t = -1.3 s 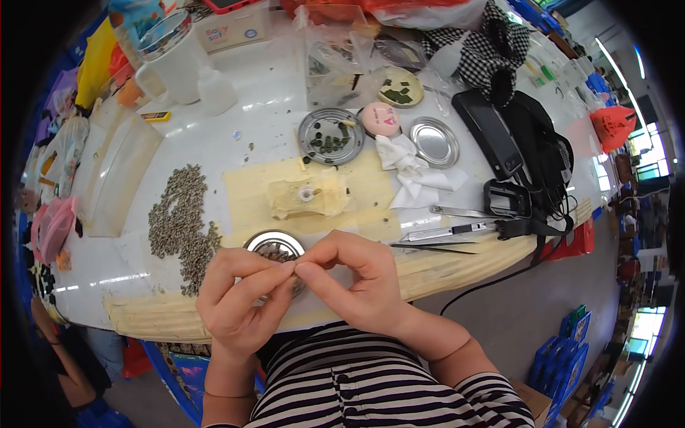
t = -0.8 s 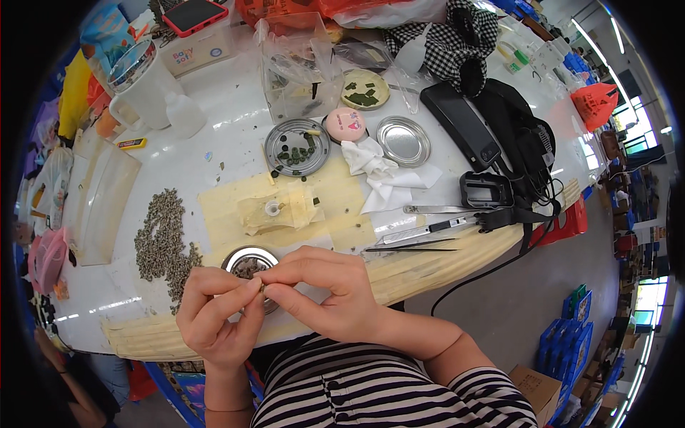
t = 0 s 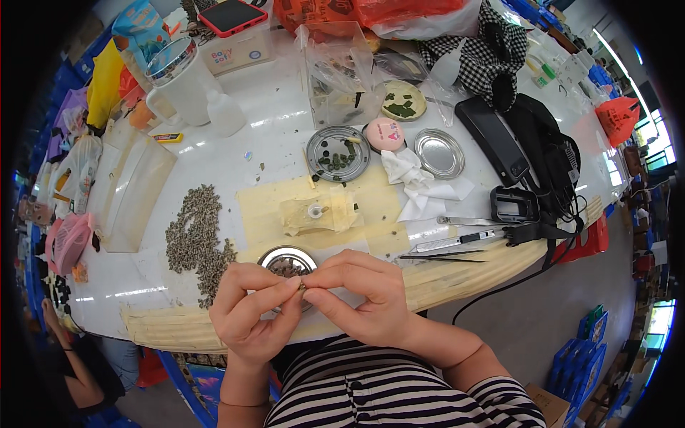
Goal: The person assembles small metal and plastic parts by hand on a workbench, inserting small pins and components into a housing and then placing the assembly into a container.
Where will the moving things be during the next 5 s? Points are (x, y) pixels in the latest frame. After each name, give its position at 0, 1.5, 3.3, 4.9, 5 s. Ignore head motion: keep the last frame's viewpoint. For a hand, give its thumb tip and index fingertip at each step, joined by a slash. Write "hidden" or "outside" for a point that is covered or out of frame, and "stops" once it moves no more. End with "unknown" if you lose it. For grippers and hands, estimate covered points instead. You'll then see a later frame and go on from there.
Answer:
tiny metal part: (302, 285) (307, 279) (309, 276) (304, 267) (304, 267)
left hand: (298, 288)/(296, 280) (297, 283)/(299, 276) (302, 281)/(301, 271) (294, 278)/(289, 266) unknown
right hand: (309, 295)/(304, 280) outside outside (337, 257)/(339, 245) (337, 256)/(340, 245)

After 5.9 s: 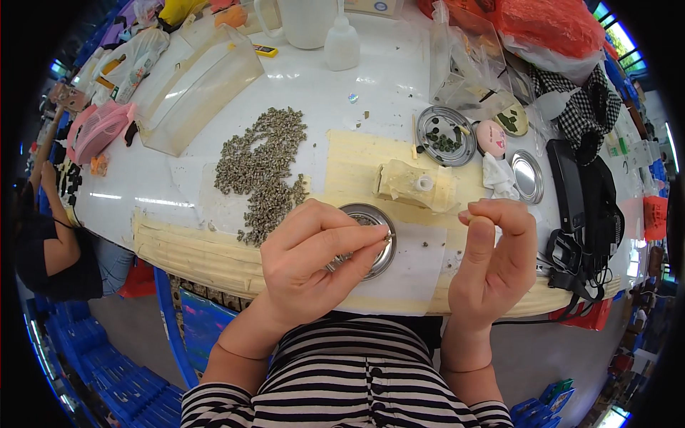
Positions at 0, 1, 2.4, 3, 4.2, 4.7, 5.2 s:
tiny metal part: (389, 235) (402, 251) (405, 247) (399, 253) (384, 251) (393, 271) (381, 249)
left hand: (369, 243)/(376, 230) (383, 253)/(395, 239) (388, 254)/(394, 238) (383, 254)/(393, 245) (374, 253)/(383, 243) (379, 265)/(398, 259) (370, 252)/(382, 243)
right hand: (461, 214)/(469, 210) (396, 257)/(396, 243) (405, 254)/(411, 239) (397, 259)/(400, 249) (388, 263)/(394, 247) (389, 272)/(390, 265) (386, 262)/(393, 244)

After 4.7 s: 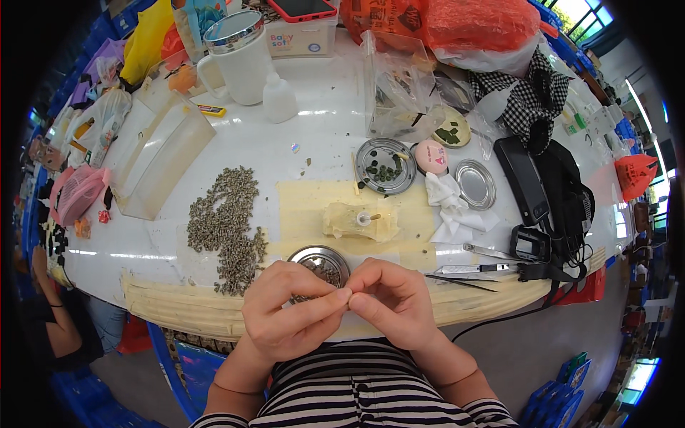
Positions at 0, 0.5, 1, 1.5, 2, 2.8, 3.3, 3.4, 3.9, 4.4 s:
tiny metal part: (349, 301) (335, 283) (343, 291) (346, 292) (338, 282) (345, 306) (334, 290) (332, 288) (341, 304) (346, 286)
left hand: (338, 297)/(348, 290) (328, 287)/(333, 279) (334, 292)/(341, 284) (335, 292)/(343, 286) (331, 288)/(335, 279) (339, 301)/(347, 295) (327, 287)/(330, 281) (326, 291)/(329, 283) (335, 302)/(343, 295) (335, 289)/(339, 283)
right hand: (346, 302)/(347, 295) (343, 294)/(344, 277) (346, 296)/(348, 286) (344, 299)/(341, 286) (346, 293)/(347, 276) (346, 305)/(346, 299) (340, 298)/(342, 282) (339, 298)/(340, 281) (341, 303)/(342, 296) (352, 304)/(358, 294)

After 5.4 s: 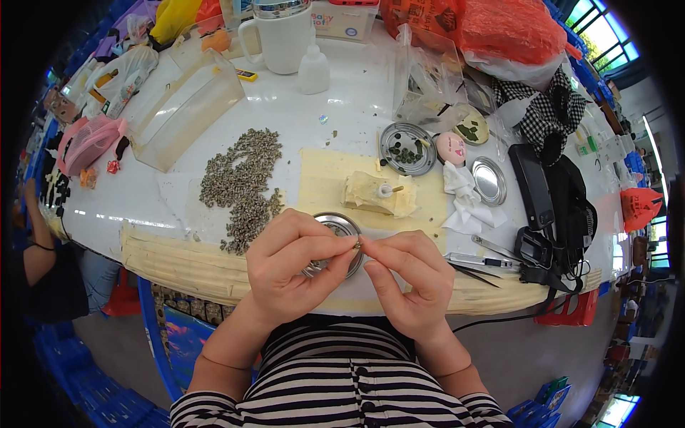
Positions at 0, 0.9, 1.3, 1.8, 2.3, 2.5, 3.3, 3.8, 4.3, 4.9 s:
tiny metal part: (359, 245) (365, 251) (368, 257) (372, 266) (374, 277) (372, 263) (373, 268) (374, 281) (372, 274) (335, 241)
left hand: (347, 251)/(352, 239) (351, 256)/(360, 243) (353, 260)/(364, 248) (357, 270)/(367, 258) (360, 278)/(375, 265) (358, 267)/(368, 254) (359, 271)/(373, 257) (361, 282)/(377, 268) (359, 276)/(373, 263) (323, 247)/(327, 241)
right hand: (367, 262)/(366, 237) (371, 264)/(374, 251) (364, 269)/(365, 257) (366, 272)/(369, 262) (368, 282)/(375, 270) (369, 268)/(377, 260) (368, 276)/(367, 264) (369, 287)/(368, 271) (368, 281)/(371, 266) (410, 344)/(420, 332)

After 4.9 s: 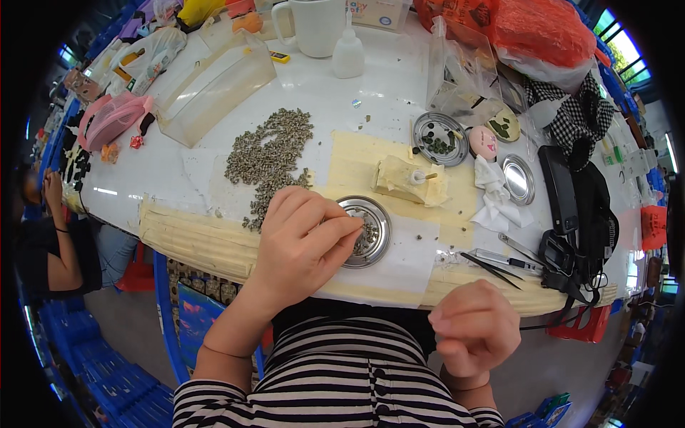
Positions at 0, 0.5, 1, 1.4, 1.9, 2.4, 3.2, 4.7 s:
white mug with handle: (318, 26) (318, 26) (318, 26) (318, 26) (327, 17) outside (313, 326) (366, 325)
mirrored round mug lid: hidden hidden outside outside outside (302, 40) (251, 351) (368, 338)
left hand: (349, 231)/(354, 225) (302, 225)/(305, 205) (279, 8)/(268, 1) (291, 1)/(289, 14) outside/(298, 13) outside (197, 282)/(234, 295) (375, 369)/(387, 275)
right hand: (431, 336)/(444, 325) outside outside (475, 364)/(478, 363) (540, 321)/(547, 307) (531, 313)/(539, 298) (355, 413)/(371, 337) outside/(444, 316)

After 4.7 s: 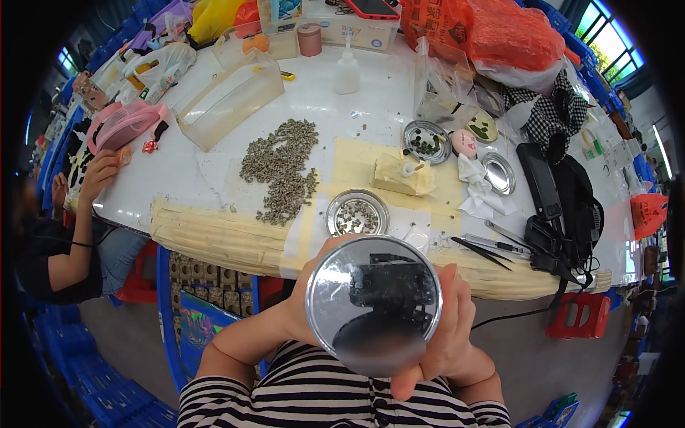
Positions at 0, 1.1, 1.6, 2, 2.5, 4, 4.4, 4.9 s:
white mug with handle: (369, 308) (402, 297) (403, 290) (401, 292) (402, 286) (440, 350) (458, 373) hidden
mirrored round mug lid: (374, 305) (438, 289) (443, 297) (446, 291) (446, 291) (585, 322) (585, 321) (602, 321)
left hand: (381, 347)/(386, 255) (426, 316)/(437, 243) (429, 325)/(448, 249) (428, 328)/(446, 243) (429, 329)/(447, 244) (444, 358)/(473, 260) (500, 343)/(498, 302) unknown
right hand: (381, 405)/(439, 270) (404, 303)/(404, 266) (406, 334)/(402, 290) (412, 338)/(412, 278) (418, 330)/(428, 268) (586, 364)/(613, 311) (589, 358)/(610, 304) (602, 353)/(618, 298)

